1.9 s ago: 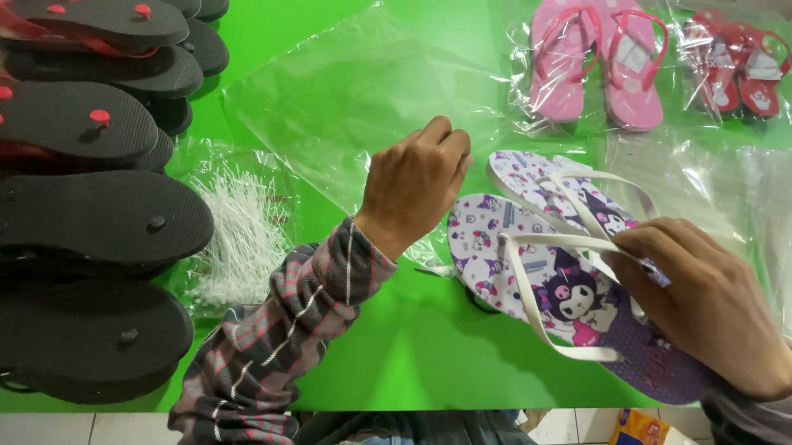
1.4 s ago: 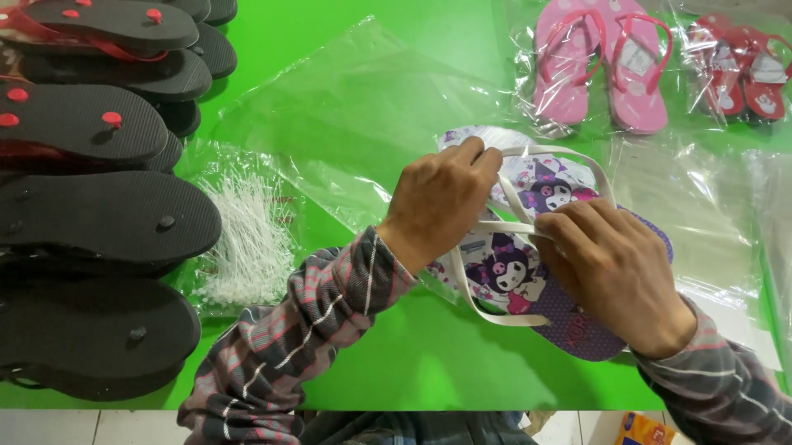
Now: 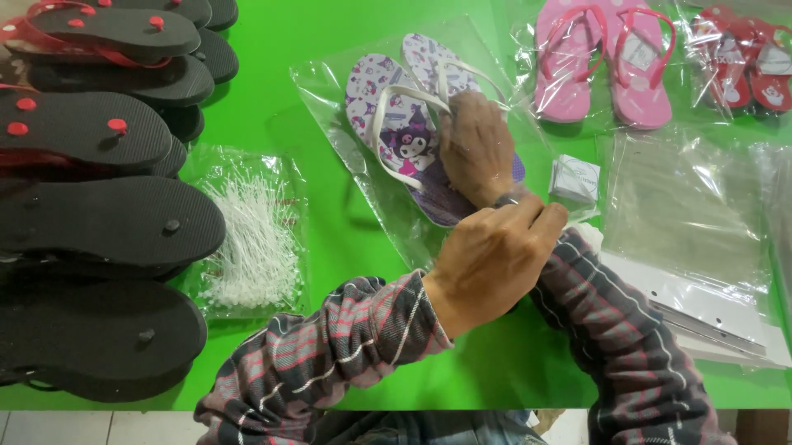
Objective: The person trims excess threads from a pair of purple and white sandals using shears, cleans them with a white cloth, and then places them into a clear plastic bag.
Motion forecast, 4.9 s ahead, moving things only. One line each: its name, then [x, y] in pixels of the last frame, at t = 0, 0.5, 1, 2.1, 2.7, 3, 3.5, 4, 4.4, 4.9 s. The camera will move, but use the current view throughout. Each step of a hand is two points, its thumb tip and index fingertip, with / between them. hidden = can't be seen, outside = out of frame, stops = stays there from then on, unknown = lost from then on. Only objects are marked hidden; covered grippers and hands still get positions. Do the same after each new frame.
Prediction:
clear plastic bag: [427, 142] [422, 146] [421, 146] [436, 153] [439, 155] [435, 155] [435, 155] [435, 155] [425, 153] [422, 152]
small white label: hidden hidden hidden hidden hidden hidden [588, 169] [602, 209] [501, 283] [467, 265]
left hand: [537, 222]/[541, 229] [525, 286]/[505, 208] [445, 333]/[454, 283] [418, 282]/[416, 277] [406, 305]/[397, 278] [416, 302]/[403, 280] [416, 299]/[404, 277] [438, 297]/[420, 267] [435, 275]/[439, 235] [421, 256]/[435, 242]
right hand: [440, 115]/[451, 109] [449, 194]/[438, 144] [473, 193]/[451, 155] [598, 275]/[582, 251] [584, 206]/[586, 159] [585, 205]/[587, 165] [591, 200]/[594, 156] [600, 247]/[608, 188] [514, 315]/[501, 267] [484, 281]/[472, 252]

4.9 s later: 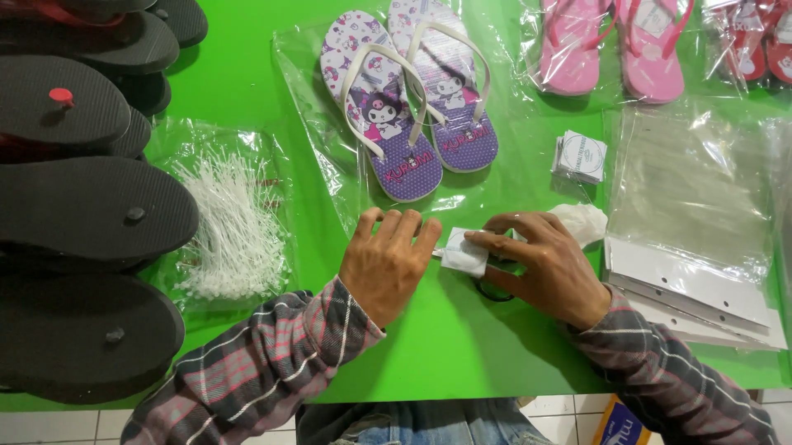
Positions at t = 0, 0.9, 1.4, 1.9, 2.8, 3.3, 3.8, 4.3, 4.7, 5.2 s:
pair of purple and white sandals: [411, 95] [411, 95] [411, 95] [411, 95] [411, 95] [411, 95] [411, 95] [420, 110] stops
clear plastic bag: [418, 129] [417, 129] [415, 129] [415, 130] [416, 131] [420, 130] [430, 139] [443, 138] [435, 160] [431, 163]
small white label: [465, 252] [467, 178] [413, 164] [390, 151] [378, 121] [378, 118] [378, 118] [386, 126] stops
left hand: [417, 243]/[433, 228] [435, 255]/[425, 228] [432, 237]/[426, 246] [435, 235]/[428, 245] [439, 241]/[430, 245] [425, 249]/[419, 247] [337, 256]/[379, 229] [335, 245]/[333, 232] [338, 247]/[355, 217] [312, 216]/[322, 198]
right hand: [483, 268]/[471, 238] [495, 182]/[480, 160] [435, 174]/[445, 181] [403, 168]/[413, 165] [403, 167]/[388, 153] [535, 251]/[522, 248] [575, 182]/[566, 164] [569, 207]/[566, 178] [561, 213]/[536, 194] [554, 204]/[534, 180]

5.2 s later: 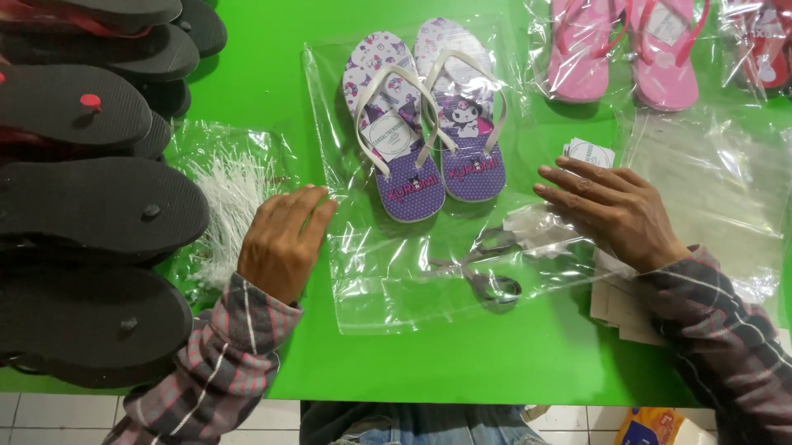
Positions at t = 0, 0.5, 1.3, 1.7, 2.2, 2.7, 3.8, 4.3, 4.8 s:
clear plastic bag: [436, 169] [435, 170] [436, 173] [431, 170] [426, 140] stops
left hand: [319, 219]/[329, 201] [327, 213]/[333, 207] [331, 218]/[339, 199] [334, 246]/[357, 225] [349, 238]/[357, 233] [335, 196]/[347, 203] [314, 164]/[332, 190] [320, 170]/[326, 186] [323, 174]/[319, 176]
right hand: [559, 211]/[539, 187] [558, 212]/[539, 191] [553, 223]/[540, 193] [559, 227]/[536, 209] [573, 204]/[554, 194] [557, 153]/[543, 159] [538, 120]/[528, 144] [530, 121]/[524, 149] [521, 133]/[527, 136]

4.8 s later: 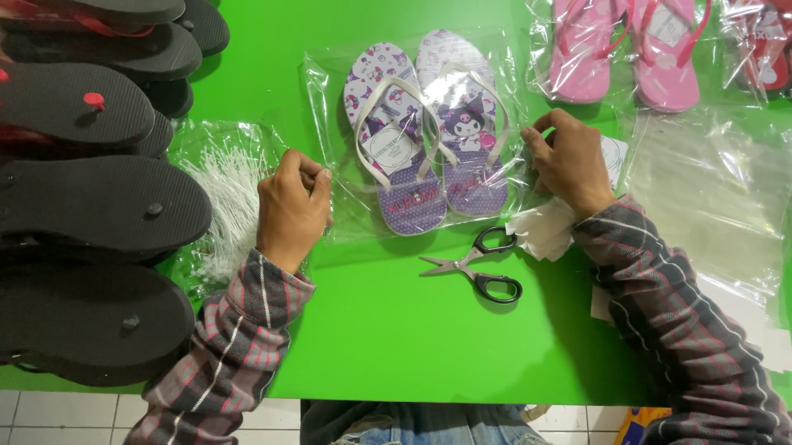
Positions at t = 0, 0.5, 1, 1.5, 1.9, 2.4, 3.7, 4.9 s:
pair of purple and white sandals: [427, 131] [427, 131] [419, 120] [421, 117] [422, 109] [424, 107] [431, 75] [433, 25]
clear plastic bag: [423, 136] [422, 133] [412, 124] [413, 121] [415, 113] [418, 110] [425, 78] [431, 32]
small white label: [392, 147] [392, 147] hidden hidden hidden hidden hidden [397, 30]
crumpled white cloth: [544, 230] [544, 230] [544, 230] [544, 230] [544, 230] [544, 230] [544, 230] [531, 211]
left hand: [325, 171]/[320, 173] [410, 200]/[395, 161] [429, 191]/[418, 134] [428, 188]/[417, 125] [430, 182]/[416, 116] [437, 84]/[399, 31] [438, 51]/[399, 1] [488, 110]/[480, 44]
right hand: [522, 132]/[528, 135] [528, 130]/[535, 96] [448, 177]/[456, 118] [447, 171]/[467, 103] [447, 164]/[468, 98] [443, 84]/[476, 27] [465, 97]/[479, 39] [540, 228]/[533, 204]

